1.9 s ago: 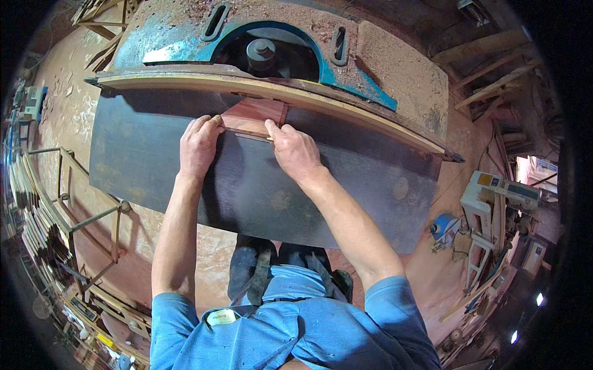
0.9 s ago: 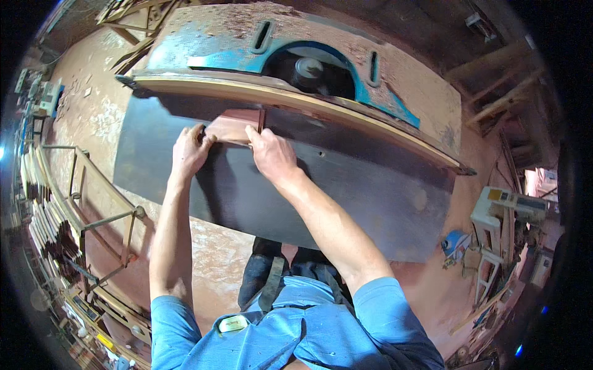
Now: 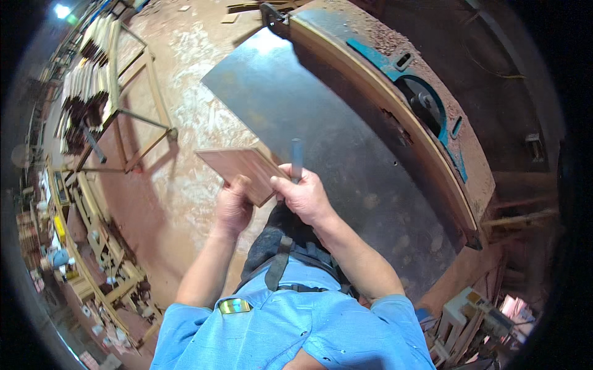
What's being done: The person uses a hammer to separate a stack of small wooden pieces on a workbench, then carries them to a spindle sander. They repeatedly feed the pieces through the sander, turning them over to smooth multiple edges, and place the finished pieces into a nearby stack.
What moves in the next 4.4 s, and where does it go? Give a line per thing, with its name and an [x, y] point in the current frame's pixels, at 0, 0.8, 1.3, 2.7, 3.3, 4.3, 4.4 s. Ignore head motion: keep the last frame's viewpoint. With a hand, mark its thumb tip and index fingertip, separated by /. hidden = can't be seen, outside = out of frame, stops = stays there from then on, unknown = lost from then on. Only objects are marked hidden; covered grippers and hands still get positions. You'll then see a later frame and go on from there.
reddish trapezoid wood panel: [243, 170] [207, 261] [191, 267] [176, 261] [162, 255] [116, 240] [110, 232]
short steel ruler: [296, 160] [251, 225] [224, 233] [209, 229] [193, 224] [143, 189] [140, 171]
left hand: [240, 175]/[241, 160] [208, 260]/[210, 243] [195, 265]/[200, 253] [186, 263]/[189, 251] [173, 258]/[178, 246] [122, 240]/[130, 231] [116, 233]/[123, 226]
right hand: [273, 179]/[271, 178] [250, 219]/[245, 219] [220, 230]/[219, 230] [207, 228]/[208, 230] [191, 224]/[194, 226] [145, 188]/[150, 193] [143, 171]/[147, 176]

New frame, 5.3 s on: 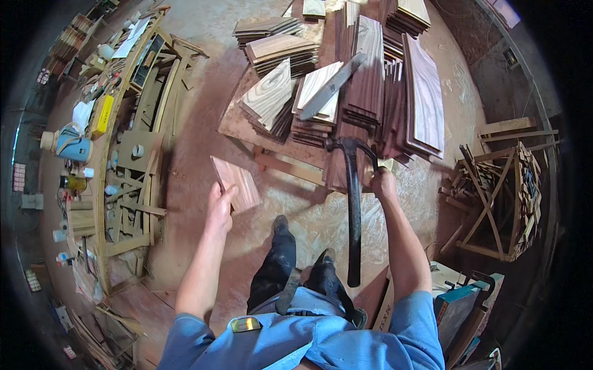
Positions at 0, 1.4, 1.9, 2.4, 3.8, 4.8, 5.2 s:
reddish trapezoid wood panel: [237, 184] [243, 114] [243, 114] [243, 114] hidden hidden hidden
black claw hammer: [354, 199] [354, 199] [364, 213] [331, 252] outside outside outside
left hand: [236, 188]/[233, 177] [214, 246]/[210, 241] [194, 224]/[193, 219] [156, 175]/[157, 173] outside/[173, 0] [177, 6]/[177, 7] outside
right hand: [377, 171]/[376, 172] [360, 232]/[364, 222] [352, 228]/[367, 222] [320, 253]/[319, 258] outside outside outside

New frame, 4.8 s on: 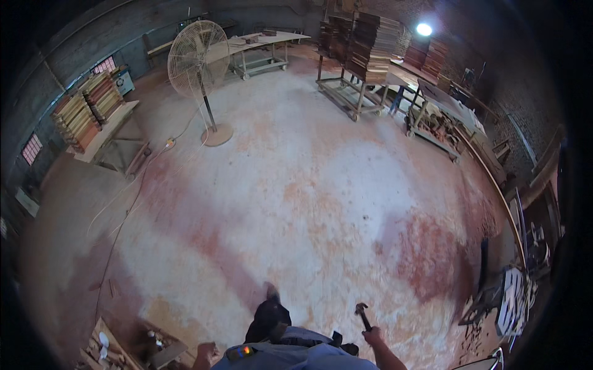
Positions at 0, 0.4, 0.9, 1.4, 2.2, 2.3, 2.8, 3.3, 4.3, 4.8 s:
black claw hammer: [366, 323] [358, 246] [332, 169] [316, 109] [303, 72] [300, 69] [295, 58] [291, 49] [259, 40] [262, 40]
left hand: [214, 344]/[214, 346] [237, 237]/[236, 235] [234, 170]/[231, 174] [248, 119]/[245, 121] [249, 89]/[248, 90] [251, 82]/[249, 84] [257, 46]/[255, 48] [262, 45]/[261, 47] [245, 39]/[242, 37] [247, 38]/[243, 37]
right hand: [360, 334]/[366, 335] [351, 253]/[355, 258] [327, 170]/[333, 174] [313, 109]/[316, 111] [299, 71]/[301, 72] [297, 68]/[299, 69] [294, 64]/[295, 65] [288, 48]/[289, 48] [260, 37]/[262, 38] [261, 38]/[262, 39]

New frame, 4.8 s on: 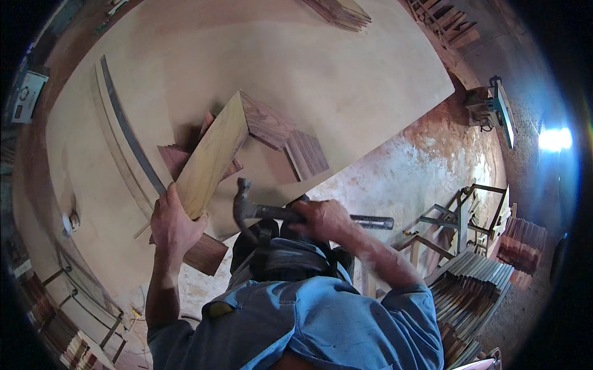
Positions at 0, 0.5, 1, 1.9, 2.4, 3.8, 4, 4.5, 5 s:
black claw hammer: [296, 215] [327, 167] [370, 152] [396, 139] [424, 135] [383, 112] [368, 99] stops
long yellowish mitred board: [213, 155] [231, 148] [252, 145] [222, 70] [250, 45] [192, 92] [191, 104] [182, 141] [176, 167]
small pointed reddish wood piece: [267, 121] [283, 103] [292, 71] stops
small pointed reddish wood piece: [204, 253] [237, 251] [252, 248] [280, 205] [337, 104] [313, 110] [310, 112] [299, 112] [294, 97]
left hand: [201, 214]/[174, 183] [223, 212]/[191, 181] [240, 211]/[209, 177] [253, 139]/[218, 109] [297, 100]/[276, 83] [238, 102]/[211, 100] [235, 110]/[207, 109] [195, 140]/[179, 142] [168, 175]/[153, 169]
right hand: [296, 222]/[303, 207] [324, 190]/[329, 178] [354, 166]/[359, 157] [377, 152]/[381, 153] [405, 148]/[401, 140] [367, 121]/[371, 105] [320, 134]/[320, 99] [309, 119]/[294, 88] [307, 114]/[299, 72]

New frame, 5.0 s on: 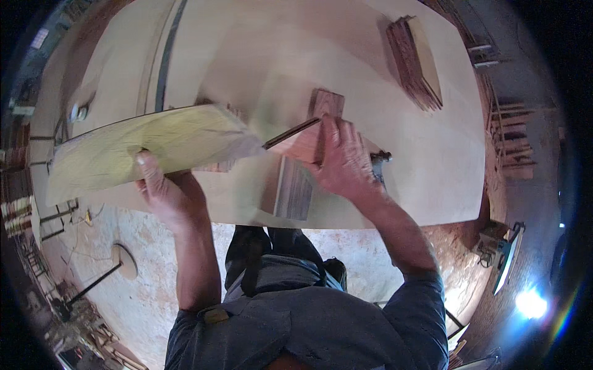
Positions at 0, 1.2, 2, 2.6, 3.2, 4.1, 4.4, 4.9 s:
long yellowish mitred board: [153, 148] [258, 153] [266, 157] [222, 128] stops
small pointed reddish wood piece: [326, 104] [326, 104] [310, 101] [250, 139] [171, 145] [168, 142] [172, 143] [175, 143]
small pointed reddish wood piece: [301, 144] [326, 131] [319, 117] [270, 142] [219, 143] [224, 139] [232, 141] [225, 144]
left hand: [138, 153]/[135, 137] [242, 196]/[238, 181] [262, 180]/[254, 167] [270, 190]/[251, 137] [161, 144]/[167, 141] [173, 148]/[168, 141] [170, 148]/[171, 146] [168, 146]/[172, 146]
right hand: [310, 165]/[326, 120] [330, 121]/[319, 109] [333, 131]/[329, 93] [259, 175]/[277, 137] [210, 168]/[245, 131] [212, 161]/[251, 137] [224, 150]/[246, 138] [229, 154]/[229, 151]

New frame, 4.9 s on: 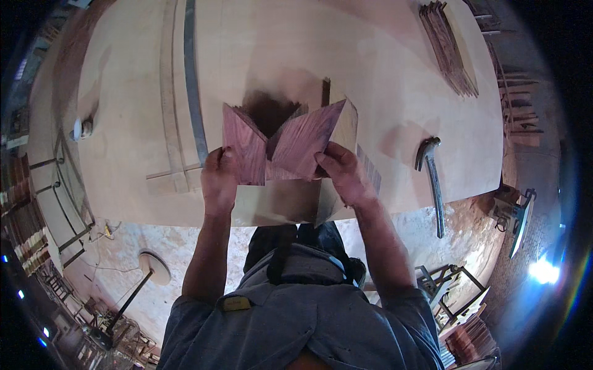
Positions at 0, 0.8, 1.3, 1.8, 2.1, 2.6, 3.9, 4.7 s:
long yellowish mitred board: [343, 139] [337, 147] [333, 146] [331, 145] [335, 150] [442, 116] [358, 164] [358, 164]
small pointed reddish wood piece: [306, 143] [287, 145] [287, 145] [287, 145] [287, 145] hidden hidden hidden
stack of V-notched reddish wood pieces: [273, 166] [273, 166] [273, 166] [273, 166] [273, 166] [273, 166] [275, 151] [299, 224]
left hand: [228, 152]/[228, 150] [280, 214]/[279, 195] [318, 187]/[310, 169] [328, 184]/[318, 166] [329, 176]/[321, 168] [437, 187]/[440, 160] [223, 134]/[248, 132] [261, 234]/[276, 213]
right hand: [319, 156]/[311, 151] [339, 168]/[349, 166] [339, 163]/[340, 168] [343, 168]/[342, 171] [348, 169]/[343, 174] [439, 132]/[440, 123] [322, 129]/[312, 133] [314, 185]/[305, 176]

